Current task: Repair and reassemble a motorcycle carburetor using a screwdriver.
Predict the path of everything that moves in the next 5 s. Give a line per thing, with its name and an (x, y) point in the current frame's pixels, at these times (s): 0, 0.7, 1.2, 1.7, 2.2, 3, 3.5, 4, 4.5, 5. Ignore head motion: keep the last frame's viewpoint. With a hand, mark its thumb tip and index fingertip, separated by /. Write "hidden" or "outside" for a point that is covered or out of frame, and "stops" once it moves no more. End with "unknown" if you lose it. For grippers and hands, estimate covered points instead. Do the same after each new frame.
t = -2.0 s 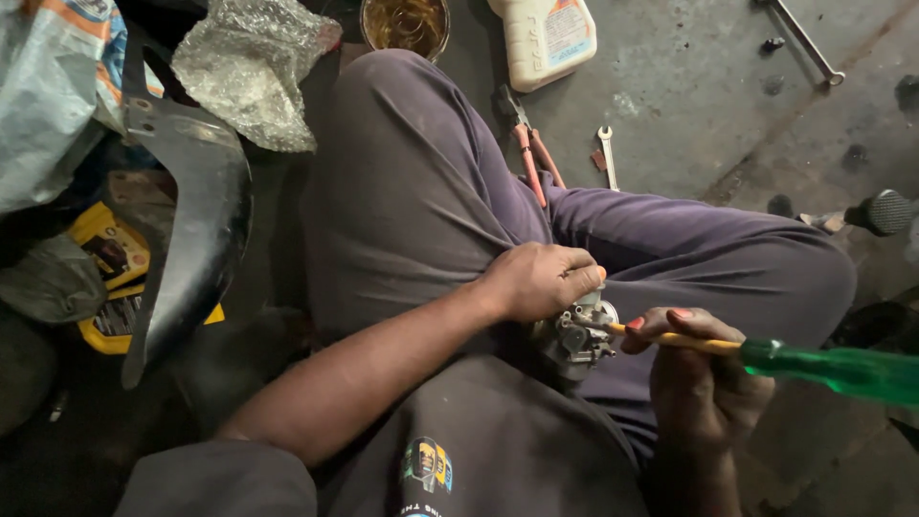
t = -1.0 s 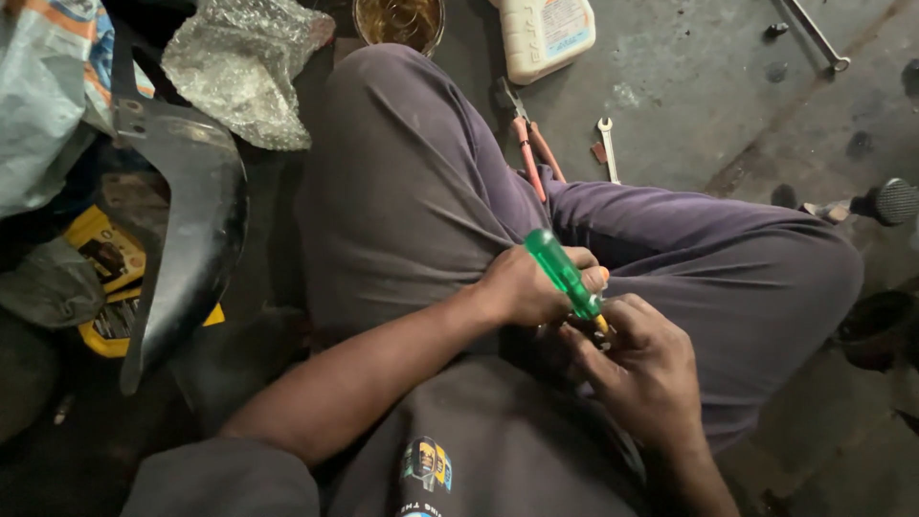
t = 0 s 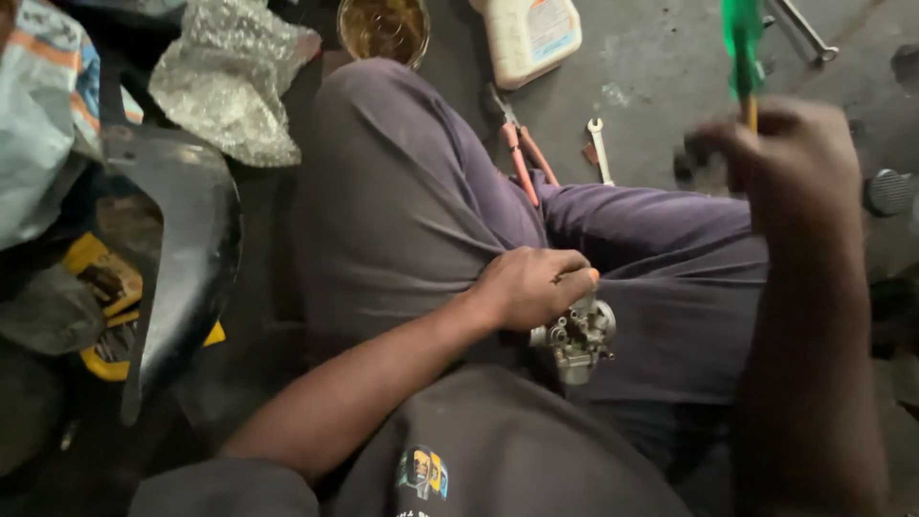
silver metal carburetor: (577, 330) (571, 323) (569, 319) (568, 322) (574, 320) (576, 312) (578, 317) (579, 307) (580, 320) (579, 319)
green-handled screwdriver with yellow shaft: (745, 72) (623, 104) (607, 109) (624, 99) stops
left hand: (594, 276)/(589, 274) (589, 269)/(580, 270) (586, 263)/(579, 266) (586, 267)/(581, 266) (595, 268)/(584, 264) (586, 262)/(558, 258) (587, 262)/(555, 259) (591, 264)/(561, 258) (589, 273)/(570, 264) (592, 273)/(579, 263)
right hand: (700, 136)/(699, 141) (623, 125)/(627, 117) (614, 135)/(621, 121) (589, 142)/(591, 129) (582, 137)/(584, 137) (617, 332)/(623, 319) (611, 322)/(617, 309) (609, 328)/(612, 314) (673, 338)/(678, 334) (672, 344)/(684, 329)

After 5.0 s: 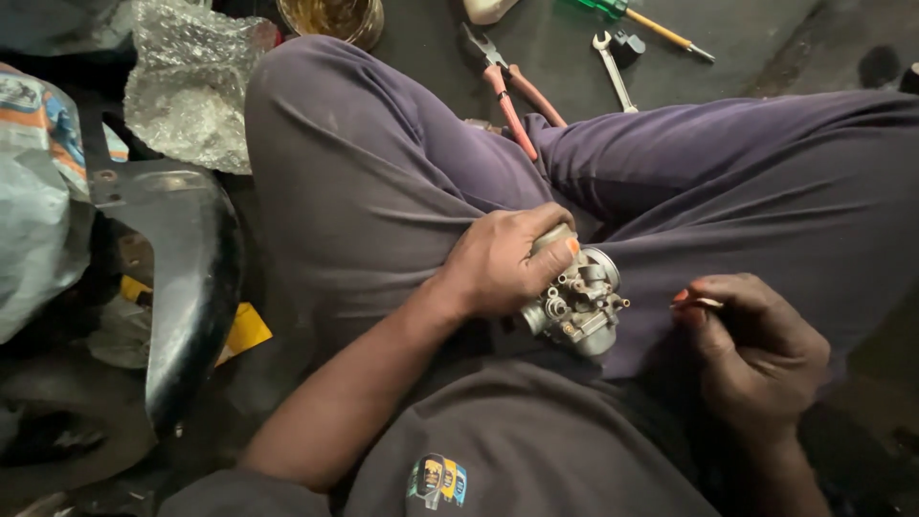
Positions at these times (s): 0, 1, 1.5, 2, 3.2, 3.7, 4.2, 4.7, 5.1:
thin small stick: (698, 303) (611, 300) (606, 299) (602, 299) hidden hidden hidden hidden hidden
left hand: (575, 245)/(569, 233) (580, 239)/(557, 234) (581, 238)/(559, 231) (573, 223)/(555, 233) (579, 222)/(553, 236) (579, 217)/(552, 236) (574, 216)/(552, 234) stops
right hand: (699, 307)/(710, 287) (629, 310)/(635, 291) (605, 305)/(602, 290) (616, 303)/(617, 288) (602, 265)/(610, 262) (598, 257)/(608, 254) (598, 256)/(604, 250) (608, 261)/(607, 245) (597, 261)/(589, 236)

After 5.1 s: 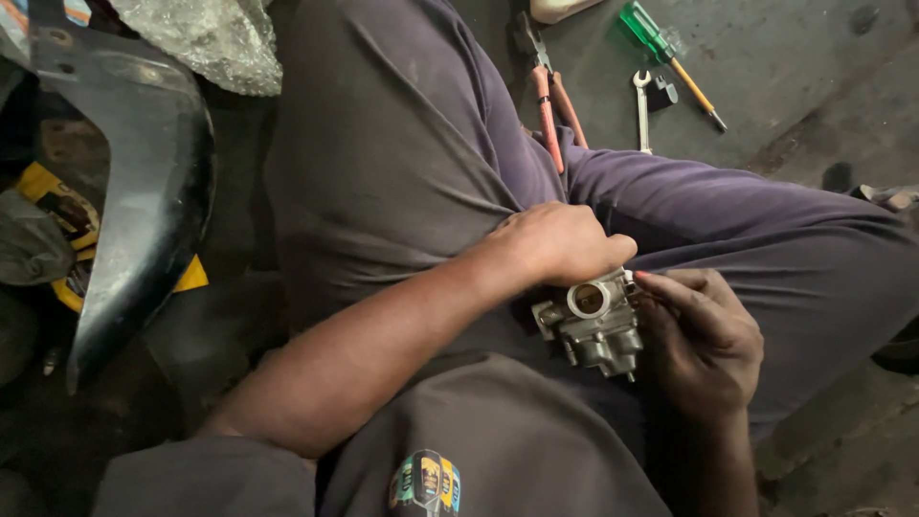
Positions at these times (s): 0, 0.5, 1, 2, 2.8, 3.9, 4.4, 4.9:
silver metal carburetor: (596, 317) (596, 317) (598, 311) (596, 317) (606, 276) (620, 285) (608, 291) (574, 296)
left hand: (622, 245)/(581, 249) (622, 245)/(578, 247) (621, 241)/(579, 246) (623, 242)/(579, 250) (625, 228)/(582, 219) (627, 242)/(599, 217) (617, 248)/(613, 225) (591, 256)/(589, 243)
right hand: (642, 296)/(647, 272) (634, 286)/(643, 276) (647, 281)/(655, 274) (665, 274)/(671, 268) (661, 265)/(668, 261) (701, 278)/(704, 278) (645, 332)/(649, 311) (595, 321)/(606, 311)

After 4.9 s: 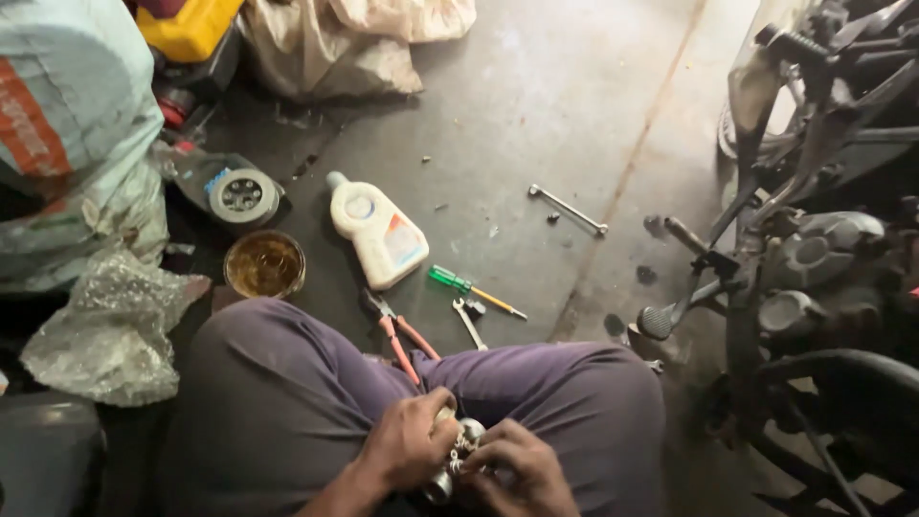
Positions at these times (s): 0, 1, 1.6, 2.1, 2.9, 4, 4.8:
silver metal carburetor: (454, 451) hidden (463, 434) (474, 442) (465, 447) (465, 445) (461, 468)
thin small stick: hidden hidden hidden (528, 406) hidden (494, 478) hidden
left hand: (449, 414)/(450, 404) (456, 380)/(453, 371) (463, 397)/(463, 383) (462, 409)/(463, 388) (456, 425)/(460, 396) (456, 418)/(457, 396) (454, 438)/(454, 422)
right hand: (474, 464)/(475, 452) (459, 433)/(462, 432) (482, 443)/(482, 436) (523, 418)/(527, 412) (476, 493)/(470, 484) (498, 500)/(499, 485) (467, 504)/(476, 501)

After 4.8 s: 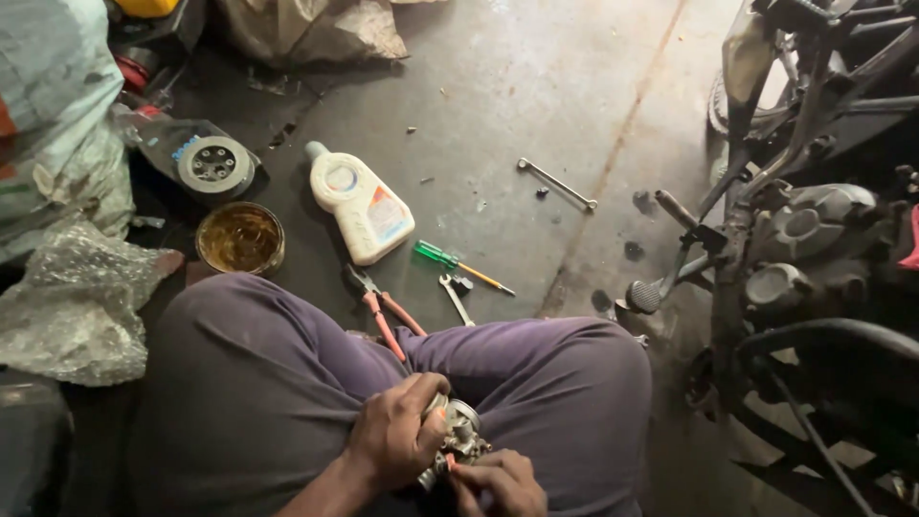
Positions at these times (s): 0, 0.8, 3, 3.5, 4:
right hand: (457, 475)/(466, 472) (468, 475)/(472, 464) (505, 433)/(507, 434) unknown

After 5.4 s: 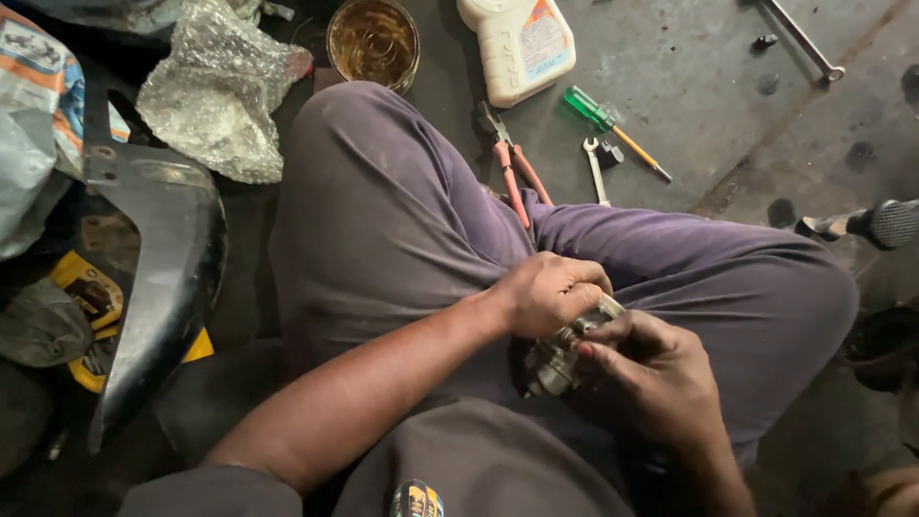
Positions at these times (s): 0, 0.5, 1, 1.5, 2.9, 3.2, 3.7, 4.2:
left hand: (594, 290)/(604, 292) (594, 292)/(604, 294) (594, 287)/(600, 291) (594, 302)/(594, 291) (590, 300)/(587, 293) (588, 294)/(586, 286) (589, 289)/(596, 292) (598, 282)/(592, 284)
right hand: (591, 352)/(592, 344) (605, 342)/(608, 337) (626, 331)/(630, 327) (614, 330)/(617, 320) (593, 333)/(595, 327) (593, 332)/(599, 327) (603, 343)/(610, 338) (627, 317)/(637, 318)

